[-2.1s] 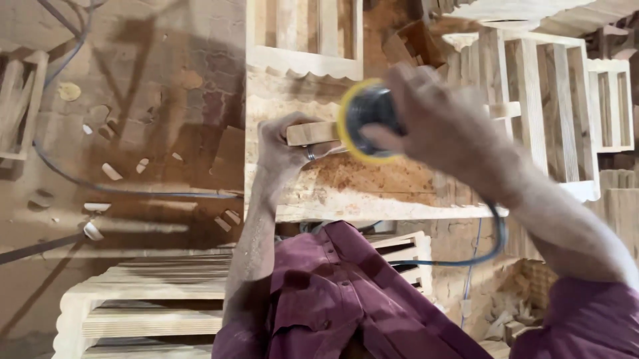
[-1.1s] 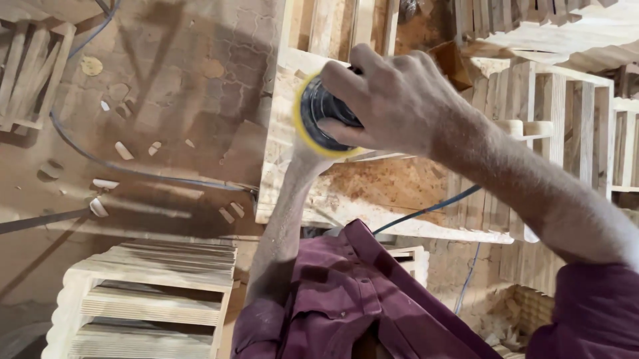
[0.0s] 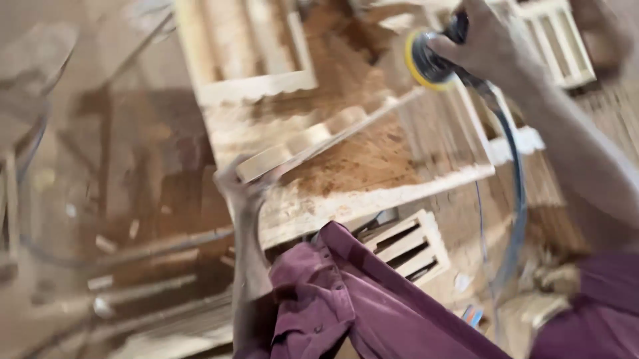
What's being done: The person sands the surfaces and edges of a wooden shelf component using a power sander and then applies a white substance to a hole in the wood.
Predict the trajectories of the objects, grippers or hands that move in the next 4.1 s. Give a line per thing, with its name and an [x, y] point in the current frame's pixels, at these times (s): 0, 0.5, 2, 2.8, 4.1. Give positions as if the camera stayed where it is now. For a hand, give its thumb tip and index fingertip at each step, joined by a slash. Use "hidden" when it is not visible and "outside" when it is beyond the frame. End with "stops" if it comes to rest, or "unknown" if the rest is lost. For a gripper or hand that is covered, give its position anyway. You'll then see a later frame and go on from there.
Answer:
black and yellow power sander: [433, 57] [383, 73] [353, 151] stops
slatted wooden shelf frame with scalloped edge: [329, 135] [344, 108] outside [294, 61] outside
left hand: [279, 165]/[265, 155] [208, 162]/[239, 156] [198, 182]/[173, 183] [204, 212]/[195, 205] [189, 96]/[185, 95]
right hand: [435, 48]/[465, 18] [390, 72]/[423, 51] [432, 66]/[395, 69] [335, 185]/[340, 170] [294, 69]/[296, 68]

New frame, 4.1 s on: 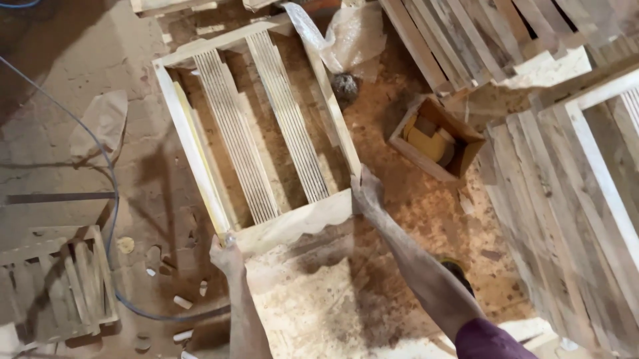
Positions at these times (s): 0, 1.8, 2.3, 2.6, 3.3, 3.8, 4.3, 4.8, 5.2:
black and yellow power sander: [454, 274] hidden outside outside [438, 285] [430, 252] [413, 181] [433, 180] [430, 251]
slatted wooden shelf frame with scalloped edge: [262, 135] hidden hidden [306, 150] stops
slatted wooden shelf frame with scalloped edge: hidden hidden hidden outside [315, 280] [329, 272] [326, 279] [318, 274] [323, 270]
left hand: [228, 234]/[223, 232] [550, 275]/[558, 257] outside outside outside/[373, 354] [347, 277]/[324, 231] [352, 270]/[336, 227] [340, 261]/[333, 226] [343, 254]/[343, 224]
right hand: [352, 178]/[354, 170] outside outside outside [453, 324]/[475, 318] [425, 258]/[422, 247] [413, 183]/[414, 175] [435, 179]/[440, 173] [427, 258]/[424, 252]

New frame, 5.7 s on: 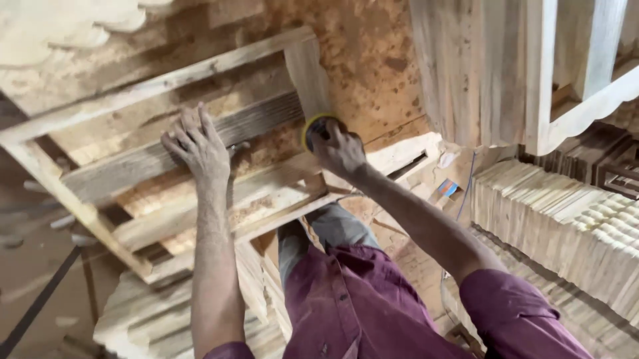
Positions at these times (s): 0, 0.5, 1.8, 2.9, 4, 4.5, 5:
black and yellow power sander: [323, 134] [324, 135] [322, 166] [335, 89] [129, 83] [153, 195] [175, 215]
slatted wooden shelf frame with scalloped edge: [190, 160] [184, 147] [214, 188] [191, 137] [240, 134] [229, 144] [231, 147]
left hand: [221, 132]/[204, 107] [228, 107]/[221, 97] [227, 154]/[228, 137] [307, 170]/[285, 146] [209, 221]/[198, 215] [205, 224]/[202, 214] [204, 243]/[189, 244]
right hand: [316, 137]/[314, 130] [316, 140]/[313, 134] [322, 175]/[319, 167] [335, 90]/[340, 86] [115, 76]/[119, 67] [156, 214]/[143, 210] [176, 223]/[168, 222]

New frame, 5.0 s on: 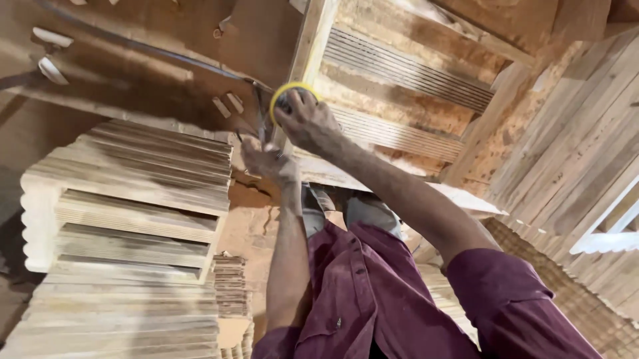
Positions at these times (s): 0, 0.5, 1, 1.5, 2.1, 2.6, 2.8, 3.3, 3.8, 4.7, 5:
black and yellow power sander: [294, 103] [298, 92] [345, 149] [450, 171] [389, 152] [486, 143] [464, 120] [322, 69] [415, 74] [468, 95] [497, 127]
slatted wooden shelf frame with scalloped edge: [394, 100] [394, 100] [394, 100] [408, 109] [433, 92] [455, 98] [445, 96] [430, 76] [446, 87] [443, 87] [464, 94]
left hand: [267, 147]/[249, 139] [252, 181]/[241, 174] [282, 164]/[267, 155] [286, 144]/[254, 128] [289, 128]/[280, 114] [309, 144]/[298, 118] [302, 132]/[288, 110] [292, 129]/[272, 110] [305, 129]/[279, 107] [294, 132]/[285, 116] [308, 132]/[298, 115]
right hand: [284, 110]/[281, 103] [289, 106]/[280, 98] [332, 162]/[328, 149] [446, 170]/[454, 168] [375, 172]/[377, 146] [493, 136]/[499, 138] [464, 117]/[474, 114] [301, 84]/[300, 71] [397, 73]/[418, 62] [464, 97]/[479, 88] [505, 118]/[510, 121]

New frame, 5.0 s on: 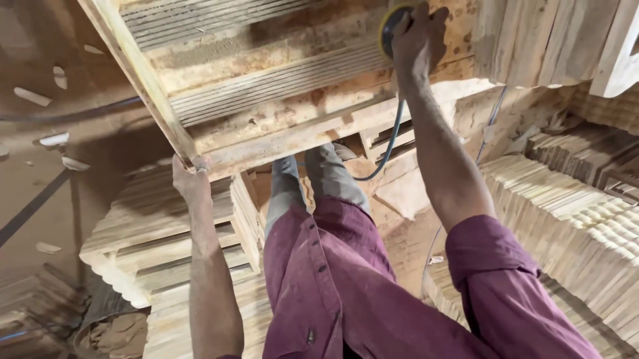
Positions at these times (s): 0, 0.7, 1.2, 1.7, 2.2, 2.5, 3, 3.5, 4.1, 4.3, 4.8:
black and yellow power sander: [401, 32] [289, 68] [193, 96] [348, 63] [355, 0] outside [179, 32] [199, 9] outside [286, 6] outside
slatted wooden shelf frame with scalloped edge: [275, 55] [271, 57] [278, 50] [263, 46] [250, 43] [260, 50] [249, 52] [250, 51] [248, 51] [254, 46] [232, 47]
left hand: [202, 157]/[187, 148] [217, 158]/[190, 150] [220, 151]/[206, 151] [209, 151]/[193, 143] [213, 156]/[195, 144] [214, 159]/[196, 151] [214, 155]/[199, 151] [211, 160]/[194, 153] [209, 157]/[195, 156] [213, 154]/[194, 153] [270, 135]/[253, 116]
right hand: [403, 17]/[412, 16] [283, 74]/[288, 62] [182, 117]/[176, 104] [347, 60]/[354, 52] outside [277, 2]/outside [165, 42]/[168, 33] [196, 19]/[195, 3] outside [278, 6]/outside [243, 35]/outside

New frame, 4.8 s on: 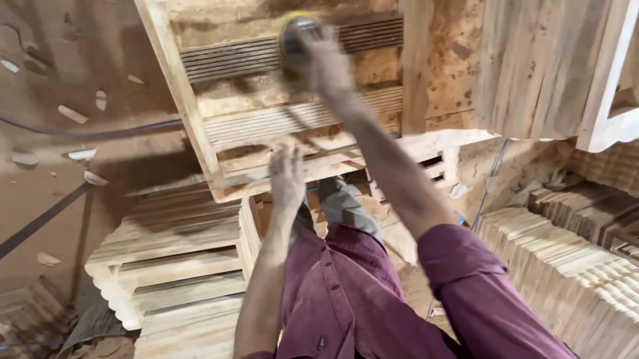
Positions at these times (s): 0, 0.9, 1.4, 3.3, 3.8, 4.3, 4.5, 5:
black and yellow power sander: [302, 38] [440, 212] [405, 106] hidden [414, 91] [420, 134] [427, 139] [413, 118]
slatted wooden shelf frame with scalloped edge: [295, 85] [310, 110] [255, 79] [271, 92] [270, 95] [277, 90] [272, 90] [273, 84]
left hand: [307, 168]/[296, 148] [341, 59]/[296, 35] outside [325, 68]/[288, 21] [298, 64]/[284, 28] [305, 53]/[291, 19] [297, 61]/[293, 22] [294, 58]/[294, 27]
right hand: [305, 75]/[296, 27] [439, 215]/[466, 212] [403, 121]/[424, 98] [415, 39]/[424, 29] [413, 98]/[415, 95] [422, 134]/[424, 137] [429, 138]/[432, 141] [404, 125]/[408, 125]

